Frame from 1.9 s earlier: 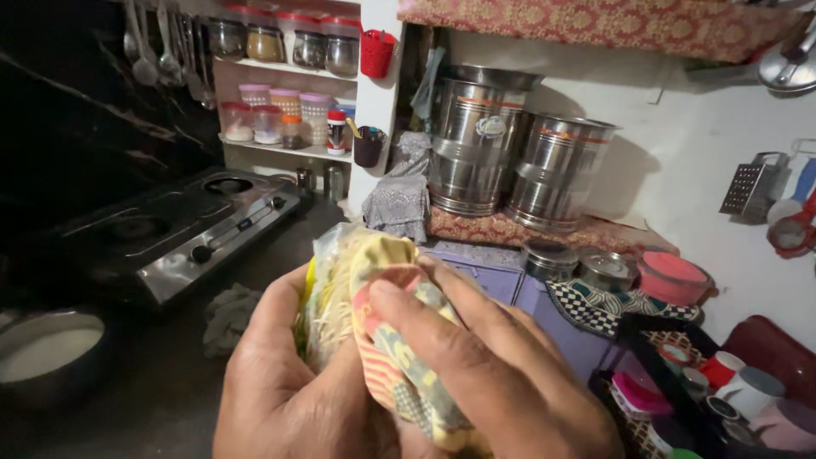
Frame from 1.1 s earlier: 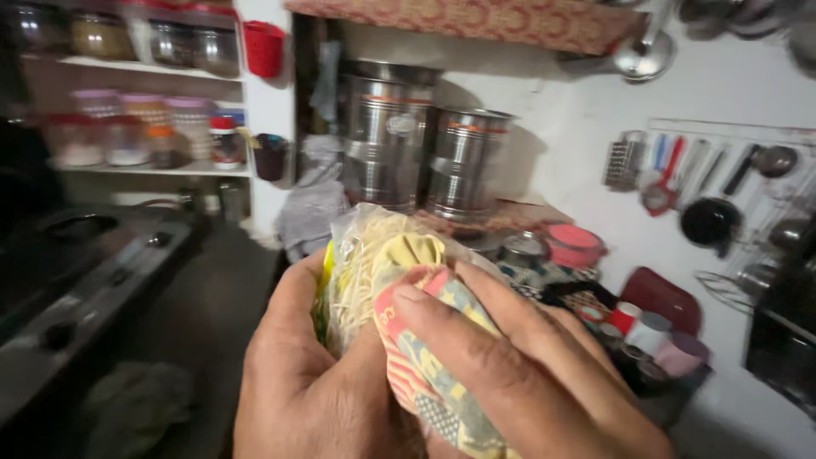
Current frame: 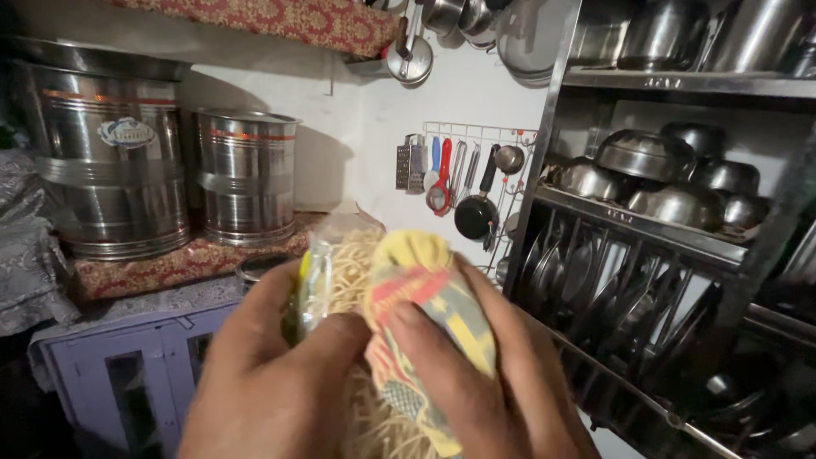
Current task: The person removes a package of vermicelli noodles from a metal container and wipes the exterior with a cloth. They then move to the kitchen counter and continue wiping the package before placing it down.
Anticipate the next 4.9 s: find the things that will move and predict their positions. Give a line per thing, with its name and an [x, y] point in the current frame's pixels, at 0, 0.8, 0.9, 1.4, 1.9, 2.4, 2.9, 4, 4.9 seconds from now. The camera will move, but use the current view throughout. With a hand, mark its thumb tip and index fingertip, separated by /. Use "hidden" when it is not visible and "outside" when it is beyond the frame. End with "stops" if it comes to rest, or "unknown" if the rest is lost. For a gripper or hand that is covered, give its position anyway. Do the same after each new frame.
yellow and clear vermicelli packet: [347, 319] outside outside hidden hidden hidden hidden hidden hidden
yellow printed cloth: [427, 325] outside outside hidden hidden hidden hidden hidden hidden
left hand: [351, 320]/[335, 273] outside outside unknown
right hand: [393, 402]/[391, 332] outside outside unknown

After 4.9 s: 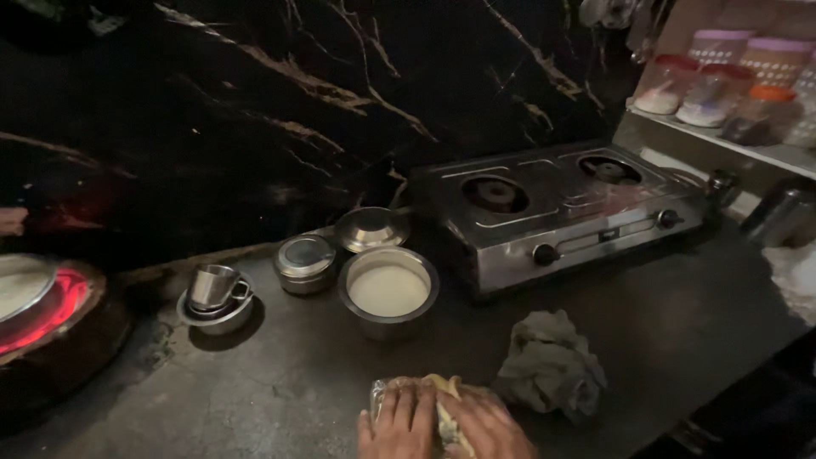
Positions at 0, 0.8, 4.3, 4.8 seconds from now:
yellow and clear vermicelli packet: [421, 414] [436, 419] hidden [367, 384]
yellow printed cloth: [446, 405] [474, 392] [478, 392] [415, 370]
left hand: [433, 414]/[422, 378] [429, 434]/[410, 385] unknown
right hand: [450, 440]/[453, 392] [480, 426]/[486, 380] outside [185, 369]/[209, 372]

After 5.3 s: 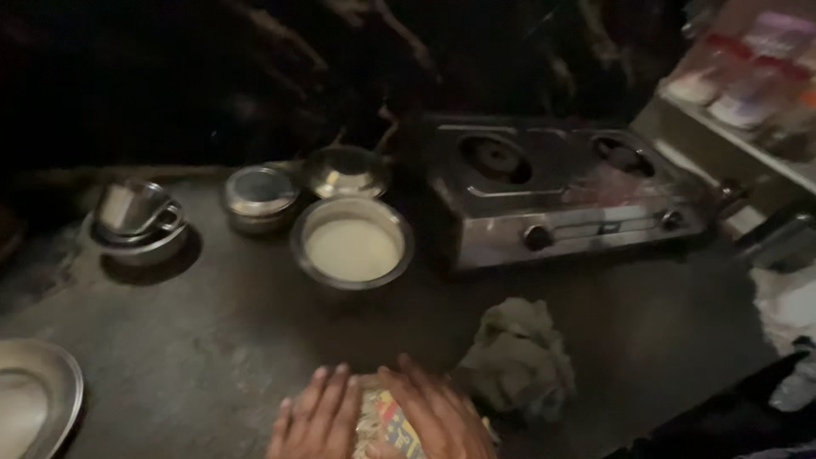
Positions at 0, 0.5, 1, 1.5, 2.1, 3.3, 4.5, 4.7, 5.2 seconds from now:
yellow and clear vermicelli packet: [370, 421] [396, 425] [392, 431] [382, 429] [323, 413] [315, 428] [286, 391] [283, 405] [287, 402]
yellow printed cloth: [402, 427] [386, 428] [401, 447] [509, 444] [463, 445] [358, 407] [329, 392] [323, 387] [299, 379]
left hand: [359, 420]/[350, 386] [366, 456]/[343, 376] [341, 439]/[332, 372] [388, 458]/[397, 403] outside/[268, 369] outside/[278, 370] [296, 412]/[295, 357] [291, 423]/[280, 351] [285, 408]/[287, 343]
right hand: [385, 432]/[388, 379] [386, 446]/[393, 384] [400, 452]/[392, 403] [506, 420]/[504, 407] [446, 434]/[436, 377] [353, 402]/[353, 357] [338, 420]/[338, 378] [331, 415]/[332, 372] [312, 420]/[315, 369]

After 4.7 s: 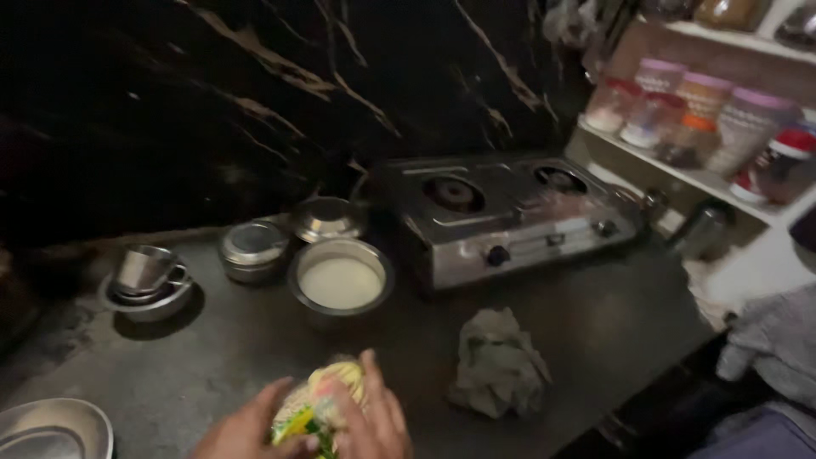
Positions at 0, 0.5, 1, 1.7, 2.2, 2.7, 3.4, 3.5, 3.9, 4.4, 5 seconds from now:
yellow and clear vermicelli packet: [303, 418] [307, 416] [290, 413] [296, 412] [293, 418] [292, 422] [310, 413] [301, 415] [279, 412] [228, 398] [229, 399]
yellow printed cloth: [338, 389] [314, 389] [323, 396] [306, 386] [339, 408] [325, 390] [432, 386] [456, 379] stops
left hand: [311, 435]/[293, 378] [304, 422]/[301, 366] [294, 414]/[291, 400] [285, 424]/[277, 415] [285, 431]/[280, 387] [264, 432]/[252, 388] [275, 429]/[260, 385] [302, 419]/[295, 377] [304, 422]/[302, 386] [224, 423]/[215, 369] [177, 405]/[190, 384]
right hand: [346, 418]/[343, 381] [329, 428]/[327, 383] [328, 426]/[313, 394] [305, 418]/[291, 390] [350, 435]/[336, 409] [330, 419]/[313, 386] [420, 416]/[412, 394] [447, 408]/[437, 380] [374, 391]/[358, 392] [261, 400]/[242, 376] [265, 360]/[255, 308]

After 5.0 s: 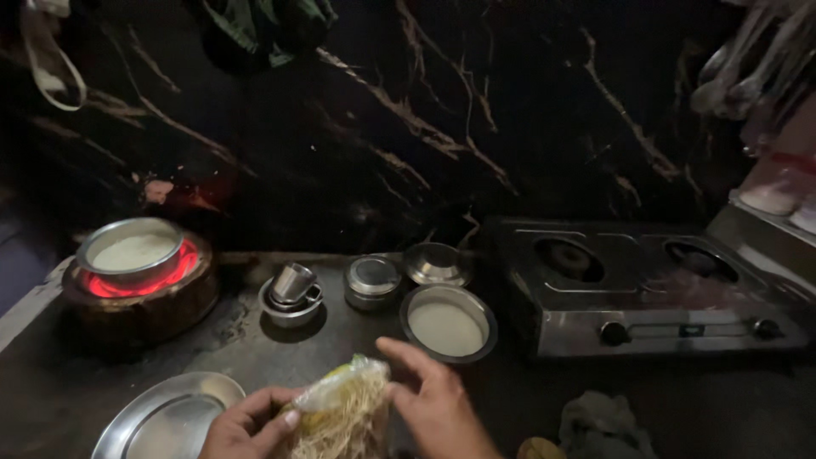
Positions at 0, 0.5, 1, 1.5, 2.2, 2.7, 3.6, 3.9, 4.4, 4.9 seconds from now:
yellow and clear vermicelli packet: [338, 414] [347, 423] [366, 415] [352, 432] [338, 430] [335, 445] outside outside outside outside
left hand: [294, 406]/[304, 391] [332, 400]/[328, 377] [349, 388]/[350, 367] [334, 418]/[332, 382] [317, 422]/[319, 385] [336, 429]/[335, 396] [315, 424]/[313, 415] [336, 442]/[333, 407] [329, 442]/[336, 411] [349, 450]/[335, 434]
right hand: [378, 387]/[375, 338] [370, 389]/[375, 387] [425, 387]/[424, 377] [362, 403]/[376, 386] [339, 418]/[340, 389] [351, 418]/[351, 411] [347, 435]/[350, 416] [365, 433]/[364, 418] [365, 448]/[367, 426] outside

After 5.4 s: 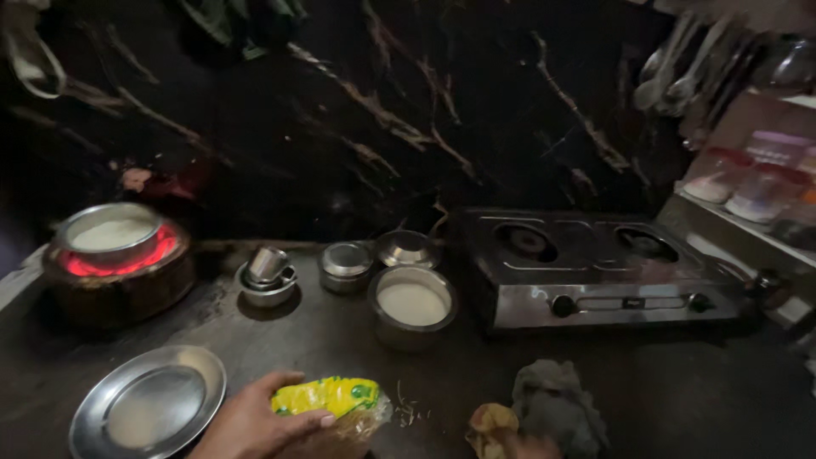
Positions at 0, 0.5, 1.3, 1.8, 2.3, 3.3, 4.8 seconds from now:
yellow and clear vermicelli packet: [331, 411] [294, 450] [295, 412] [332, 403] [316, 405] [291, 417] [304, 419]
yellow printed cloth: [495, 431] [280, 375] [324, 377] [376, 346] [352, 380] [309, 401] [342, 416]
left hand: [332, 418]/[301, 378] [306, 425]/[302, 391] [321, 423]/[313, 376] [332, 419]/[318, 385] [328, 418]/[320, 385] [312, 425]/[309, 376] [311, 412]/[303, 371]
right hand: [470, 390]/[477, 363] [300, 421]/[294, 380] [305, 408]/[315, 371] [333, 348]/[353, 320] [321, 396]/[326, 363] [302, 404]/[319, 373] [339, 410]/[346, 390]

